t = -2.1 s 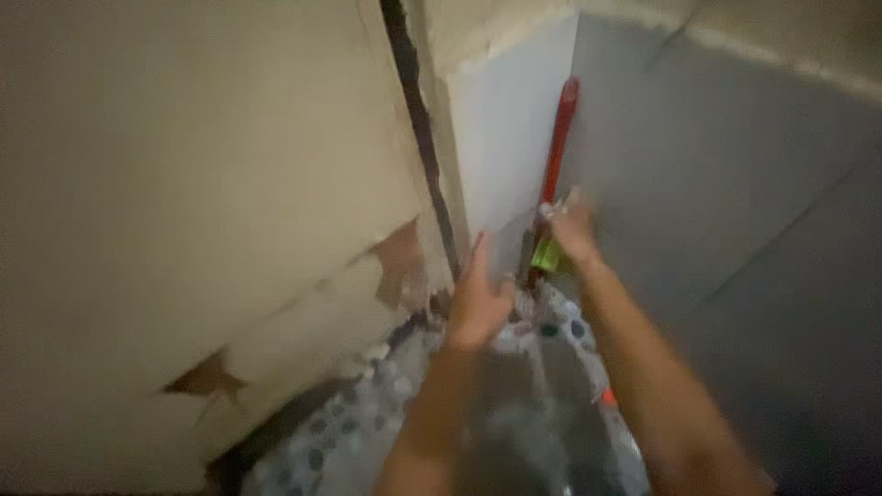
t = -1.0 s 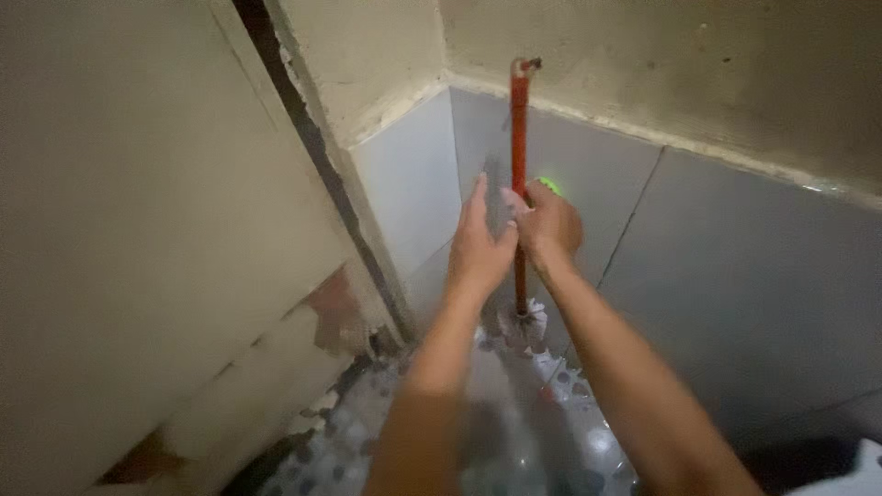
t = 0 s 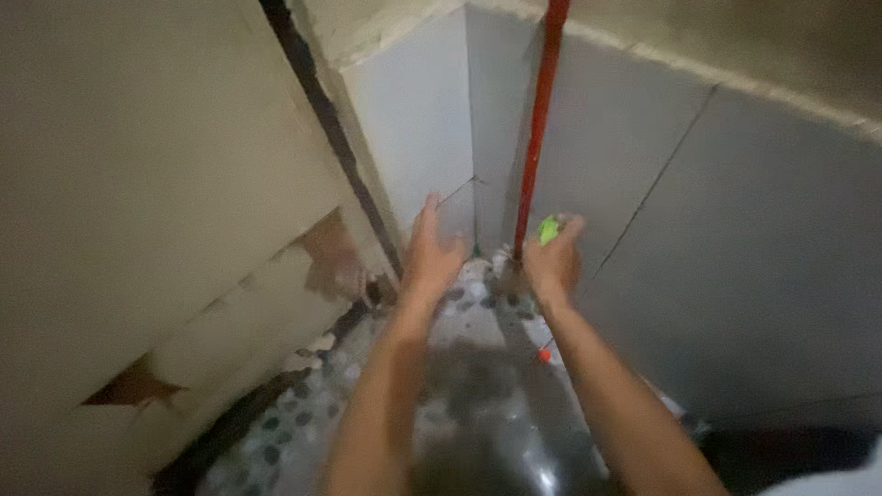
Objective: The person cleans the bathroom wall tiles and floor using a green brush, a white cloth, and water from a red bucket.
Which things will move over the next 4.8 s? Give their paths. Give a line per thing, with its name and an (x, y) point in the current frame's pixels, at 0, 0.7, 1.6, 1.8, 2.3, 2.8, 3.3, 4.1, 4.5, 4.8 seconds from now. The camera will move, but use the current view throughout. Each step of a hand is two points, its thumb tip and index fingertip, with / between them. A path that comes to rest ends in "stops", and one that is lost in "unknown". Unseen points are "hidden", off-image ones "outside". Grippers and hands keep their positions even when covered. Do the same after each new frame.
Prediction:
green scrub brush: (551, 231) (440, 260) (422, 173) (398, 141) (405, 148) (418, 109) (388, 124) (407, 96) (396, 179) (407, 118)
left hand: (458, 238)/(430, 190) (405, 258)/(395, 228) (396, 252)/(387, 223) (378, 237)/(371, 202) (364, 213)/(364, 188) (370, 191)/(360, 165) (371, 196)/(360, 158) (371, 202)/(355, 163) (379, 236)/(355, 192) (385, 234)/(363, 188)
right hand: (534, 229)/(563, 215) (438, 242)/(447, 241) (423, 167)/(432, 165) (404, 129)/(412, 131) (388, 132)/(420, 121) (399, 100)/(431, 90) (369, 136)/(394, 126) (390, 93)/(414, 74) (380, 189)/(400, 179) (390, 121)/(411, 112)

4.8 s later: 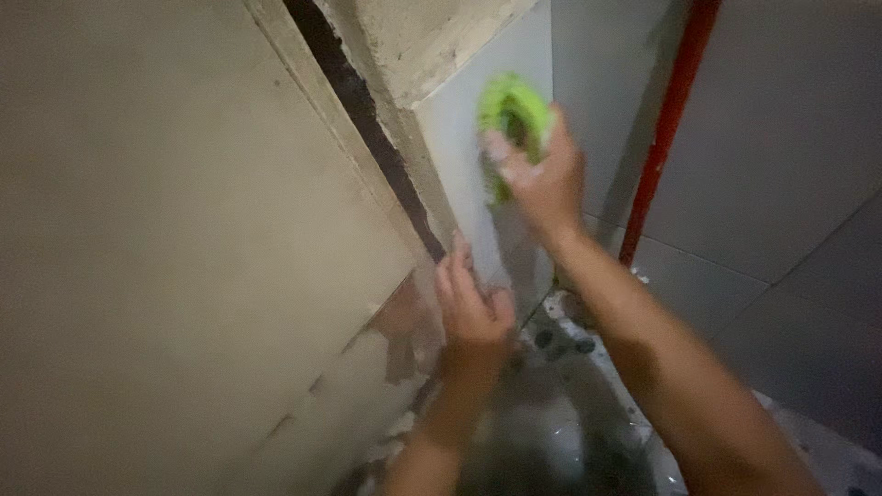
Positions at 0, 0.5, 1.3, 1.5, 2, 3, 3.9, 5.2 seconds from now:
green scrub brush: (511, 131) (524, 181) (532, 216) (527, 240) (499, 174) (508, 187) (520, 278) (522, 318)
left hand: (490, 289)/(454, 233) (490, 291)/(449, 237) (497, 305)/(460, 251) (495, 306)/(460, 251) (501, 302)/(453, 260) (511, 317)/(476, 275) (510, 321)/(474, 294) (537, 346)/(512, 324)
right hand: (490, 139)/(513, 120) (508, 181)/(528, 167) (530, 197)/(538, 189) (534, 217)/(531, 218) (498, 152)/(499, 151) (517, 167)/(512, 171) (519, 273)/(513, 284) (510, 322)/(510, 328)

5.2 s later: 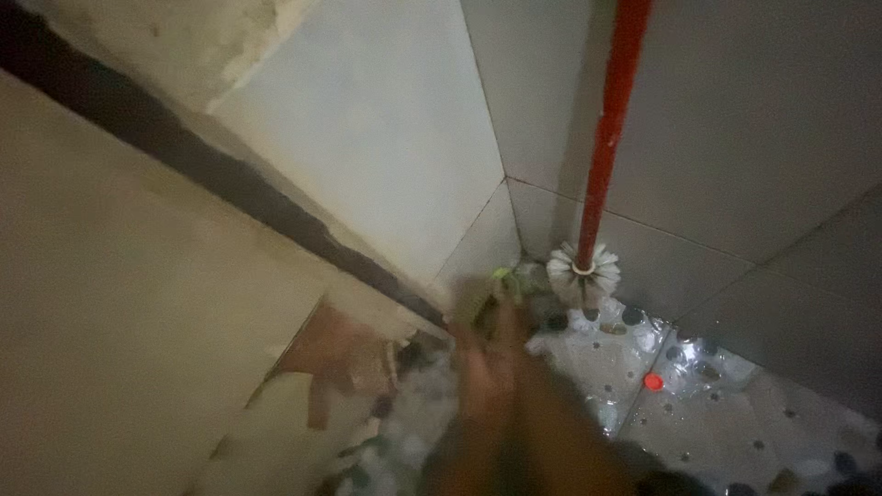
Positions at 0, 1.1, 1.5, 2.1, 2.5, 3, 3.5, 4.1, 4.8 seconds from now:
green scrub brush: (493, 295) (494, 307) (504, 242) (506, 226) (504, 252) (503, 193) (480, 62) (502, 196) (509, 245)
left hand: (504, 338)/(475, 312) (479, 365)/(472, 353) (476, 353)/(471, 348) (482, 292)/(466, 264) (482, 309)/(469, 281) (479, 303)/(463, 279) (464, 276)/(452, 244) (476, 306)/(463, 283) (478, 316)/(469, 300)
right hand: (480, 302)/(481, 307) (469, 326)/(475, 330) (497, 240)/(506, 236) (488, 232)/(498, 223) (498, 249)/(508, 253) (486, 197)/(499, 193) (451, 79)/(481, 49) (487, 201)/(504, 196) (500, 252)/(518, 243)

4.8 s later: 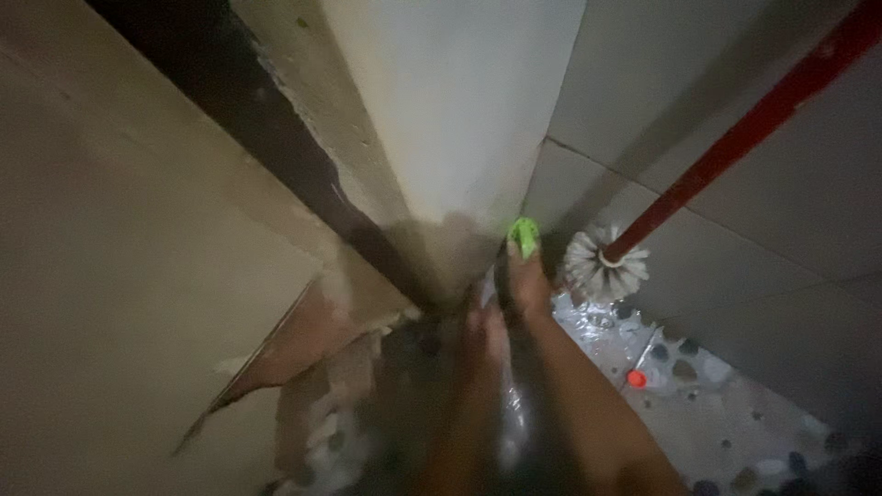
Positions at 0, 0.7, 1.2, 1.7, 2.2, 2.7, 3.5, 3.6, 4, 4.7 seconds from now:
green scrub brush: (524, 240) (478, 297) (508, 256) (527, 279) (508, 277) (472, 311) (484, 289) (488, 269) (493, 264) (484, 249)
left hand: (488, 314)/(476, 295) (487, 325)/(481, 321) (478, 335)/(470, 321) (484, 331)/(468, 311) (472, 337)/(469, 322) (480, 341)/(473, 338) (459, 351)/(455, 338) (459, 351)/(453, 337) (473, 344)/(463, 331) (481, 355)/(460, 337)
right hand: (516, 246)/(531, 238) (486, 308)/(493, 311) (514, 256)/(519, 259) (534, 280)/(537, 282) (513, 275)/(517, 275) (470, 320)/(480, 310) (498, 273)/(492, 277) (504, 254)/(495, 256) (507, 251)/(502, 247) (476, 255)/(512, 232)

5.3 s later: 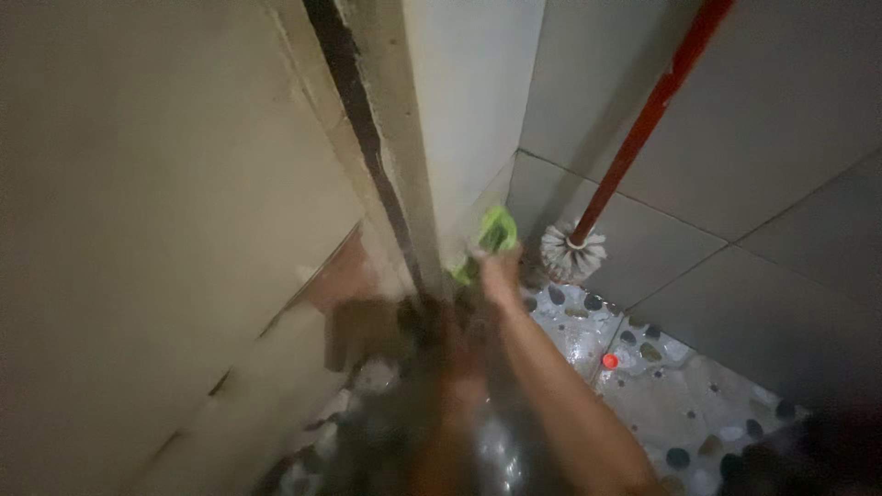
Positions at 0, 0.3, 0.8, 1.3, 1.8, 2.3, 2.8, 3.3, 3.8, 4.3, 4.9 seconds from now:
green scrub brush: (487, 241) (508, 187) (489, 257) (519, 189) (498, 226) (522, 190) (502, 263) (491, 234) (483, 273) (492, 246) (485, 207)
right hand: (471, 239)/(496, 228) (486, 206)/(542, 179) (475, 260)/(506, 250) (495, 207)/(540, 178) (480, 247)/(514, 225) (503, 211)/(548, 183) (498, 257)/(512, 256) (480, 239)/(500, 231) (486, 269)/(480, 282) (485, 264)/(504, 251) (488, 220)/(529, 201)

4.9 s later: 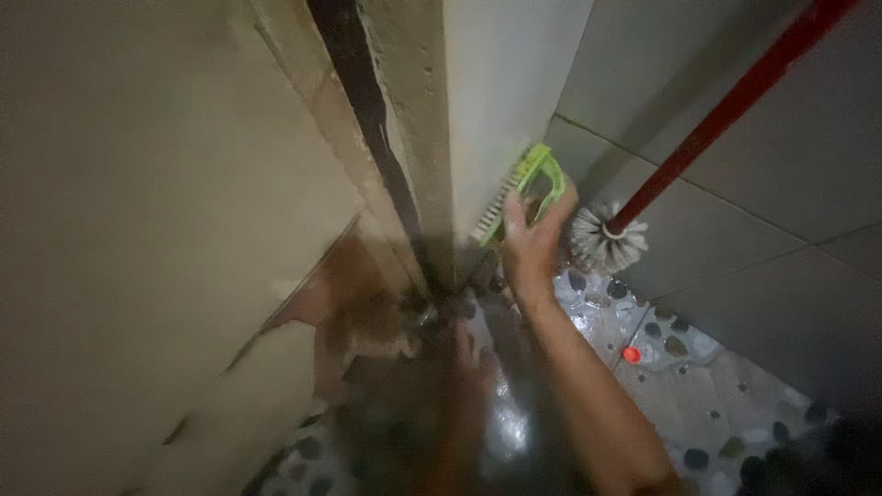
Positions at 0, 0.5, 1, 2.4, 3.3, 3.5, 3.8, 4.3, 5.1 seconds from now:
green scrub brush: (520, 193) (500, 248) (525, 265) outside hidden hidden hidden hidden hidden
left hand: (490, 347)/(461, 322) (492, 354)/(466, 324) (478, 351)/(455, 326) outside unknown
right hand: (512, 201)/(561, 179) (482, 258)/(520, 242) (514, 282)/(533, 270) outside outside outside outside outside outside

